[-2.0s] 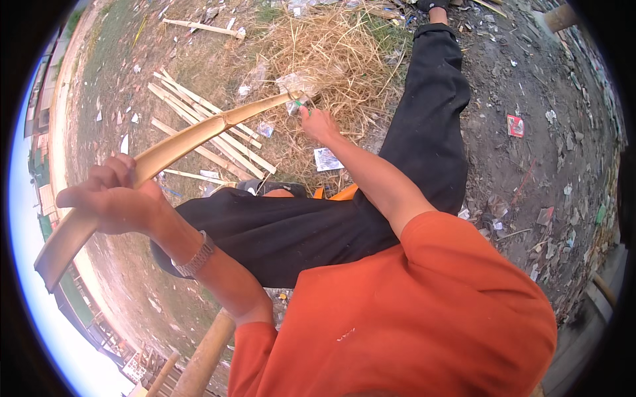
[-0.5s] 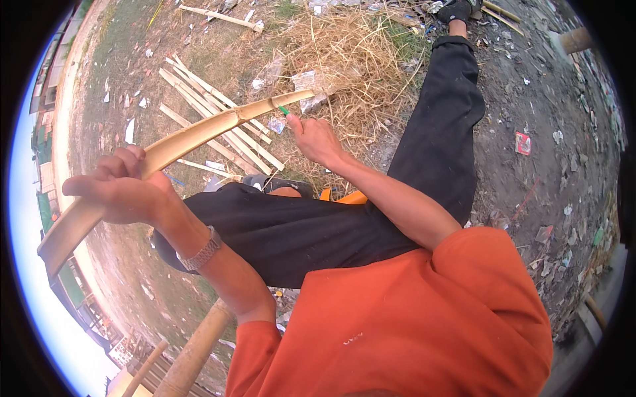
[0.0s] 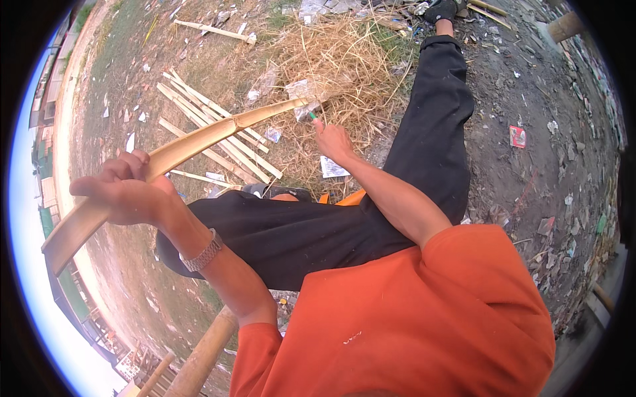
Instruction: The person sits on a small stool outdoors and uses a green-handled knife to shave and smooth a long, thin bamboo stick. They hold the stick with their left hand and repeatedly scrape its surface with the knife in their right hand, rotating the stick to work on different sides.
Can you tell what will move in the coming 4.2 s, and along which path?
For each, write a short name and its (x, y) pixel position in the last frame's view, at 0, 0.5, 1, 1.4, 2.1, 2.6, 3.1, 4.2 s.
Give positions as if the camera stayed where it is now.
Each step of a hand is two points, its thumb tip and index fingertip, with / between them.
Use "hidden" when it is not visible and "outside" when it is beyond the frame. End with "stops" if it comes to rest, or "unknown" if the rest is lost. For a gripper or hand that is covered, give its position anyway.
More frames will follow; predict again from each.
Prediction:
long split bamboo stick: (199, 140) (203, 139) (210, 133) (210, 131) (205, 133) (199, 137) (205, 132) (197, 144)
green-handled knife: (312, 116) (297, 118) (298, 112) (310, 111) (291, 112) (324, 119) (319, 116) (306, 109)
left hand: (68, 191)/(115, 196) (69, 188)/(117, 195) (71, 180)/(117, 189) (70, 184)/(116, 195) (70, 185)/(112, 189) (68, 184)/(111, 193) (66, 184)/(111, 188) (68, 200)/(107, 207)
right hand: (318, 121)/(325, 140) (303, 123)/(314, 141) (303, 115)/(313, 134) (315, 115)/(323, 135) (297, 115)/(308, 135) (328, 121)/(334, 139) (322, 119)/(333, 135) (310, 112)/(319, 129)

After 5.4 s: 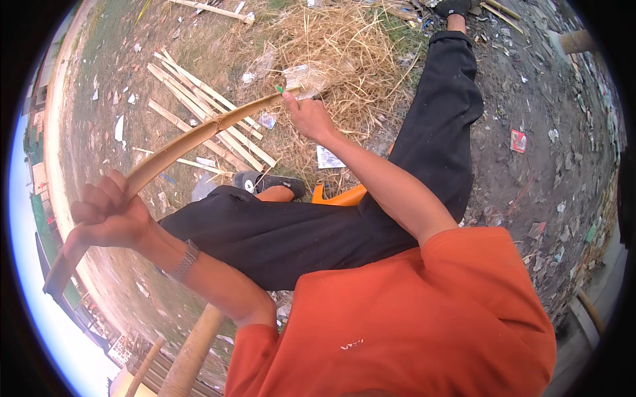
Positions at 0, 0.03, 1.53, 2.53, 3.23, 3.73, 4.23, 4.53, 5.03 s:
long split bamboo stick: (185, 143) (180, 149) hidden (181, 154) (173, 157) (177, 161) (170, 162) (181, 158) (182, 151)
green-handled knife: (281, 90) (268, 97) (272, 116) (309, 106) (287, 113) (252, 120) (281, 102) (260, 118) (283, 110)
right hand: (286, 100)/(300, 124) (278, 103)/(294, 128) (278, 123)/(297, 147) (313, 111)/(324, 133) (291, 121)/(302, 144) (262, 128)/(279, 156) (289, 109)/(301, 139) (271, 126)/(289, 141) (291, 114)/(303, 139)

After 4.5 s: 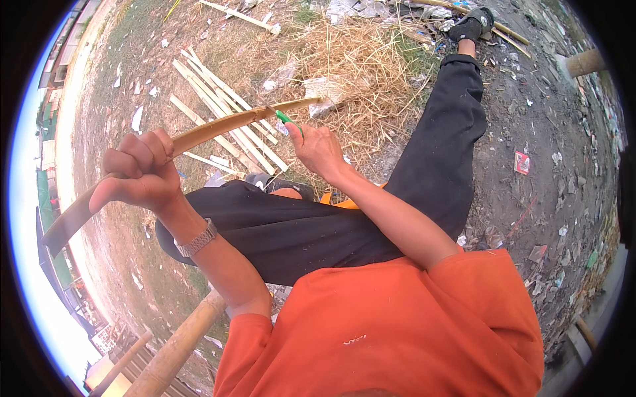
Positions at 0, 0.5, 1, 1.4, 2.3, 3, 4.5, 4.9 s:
long split bamboo stick: (214, 129) (214, 126) (219, 124) (219, 123) (216, 125) (219, 122) (215, 110) (210, 104)
green-handled knife: (282, 118) (303, 115) (314, 111) (310, 110) (309, 108) (325, 114) (290, 108) (291, 101)
left hand: (92, 208)/(132, 173) (86, 211)/(127, 175) (83, 220)/(122, 178) (81, 219)/(120, 180) (80, 219)/(119, 181) (82, 210)/(121, 172) (69, 163)/(120, 149) (71, 165)/(124, 138)
right hand: (292, 126)/(306, 143) (310, 119)/(318, 145) (318, 116)/(326, 139) (317, 113)/(322, 137) (313, 112)/(320, 136) (328, 118)/(337, 133) (296, 114)/(313, 136) (299, 107)/(312, 138)

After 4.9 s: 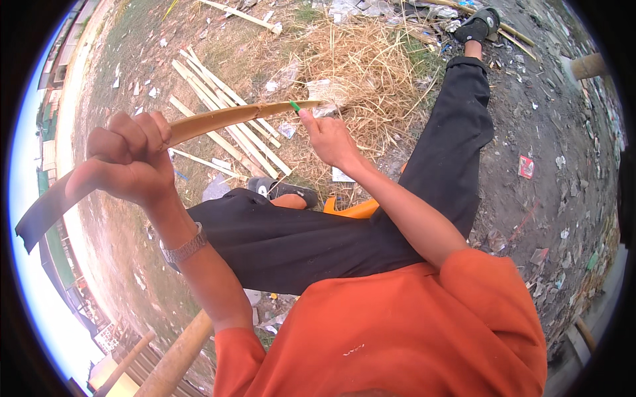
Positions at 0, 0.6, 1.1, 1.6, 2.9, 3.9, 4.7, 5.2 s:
long split bamboo stick: (211, 121) (209, 119) (216, 117) (219, 118) (188, 133) (176, 134) (162, 129) (199, 120)
green-handled knife: (295, 106) (292, 112) (309, 120) (311, 114) (320, 114) (330, 118) (319, 109) (313, 118)
left hand: (67, 198)/(121, 160) (65, 188)/(121, 154) (62, 195)/(123, 153) (63, 199)/(121, 157) (81, 194)/(125, 162) (69, 181)/(117, 157) (76, 133)/(79, 144) (81, 153)/(90, 147)
right hand: (305, 113)/(318, 144) (301, 119)/(315, 151) (314, 122)/(326, 152) (319, 119)/(330, 147) (322, 118)/(335, 135) (333, 117)/(344, 133) (328, 113)/(337, 132) (320, 123)/(328, 140)

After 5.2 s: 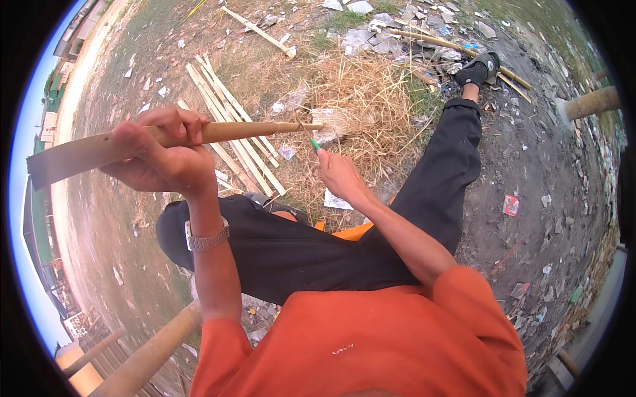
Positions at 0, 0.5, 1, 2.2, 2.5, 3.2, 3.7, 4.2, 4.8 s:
long split bamboo stick: (231, 131) (237, 129) (236, 137) (248, 146) (251, 149) (234, 145) (235, 137) (235, 131) (212, 132)
green-handled knife: (314, 145) (292, 141) (306, 143) (302, 148) (291, 148) (317, 143) (296, 136) (292, 132) (317, 136)
left hand: (122, 131)/(125, 130) (103, 141)/(162, 141) (131, 114)/(153, 158) (159, 143)/(170, 177) (174, 157)/(180, 180) (154, 137)/(158, 167) (149, 122)/(159, 159) (141, 107)/(151, 149) (125, 112)/(136, 141)
right hand: (320, 150)/(325, 167) (301, 150)/(307, 165) (313, 149)/(318, 168) (312, 158)/(317, 174) (302, 159)/(306, 176) (320, 150)/(325, 178) (302, 139)/(309, 173) (299, 133)/(306, 171) (316, 138)/(325, 151)

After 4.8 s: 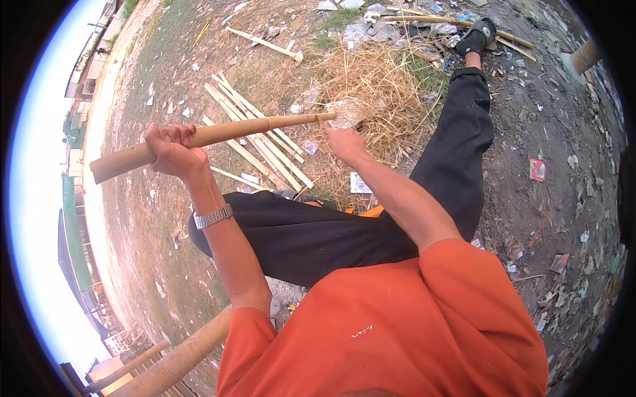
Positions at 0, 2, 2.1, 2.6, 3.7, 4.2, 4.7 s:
long split bamboo stick: (227, 131) (234, 124) (235, 123) (234, 126) (233, 128) (240, 129) (236, 134)
green-handled knife: (329, 128) (334, 133) (336, 133) (327, 129) (356, 122) (349, 124) (315, 127)
right hand: (328, 129)/(340, 141) (332, 131)/(339, 152) (333, 130)/(341, 151) (327, 129)/(337, 150) (356, 121)/(367, 130) (350, 125)/(360, 140) (322, 125)/(336, 154)

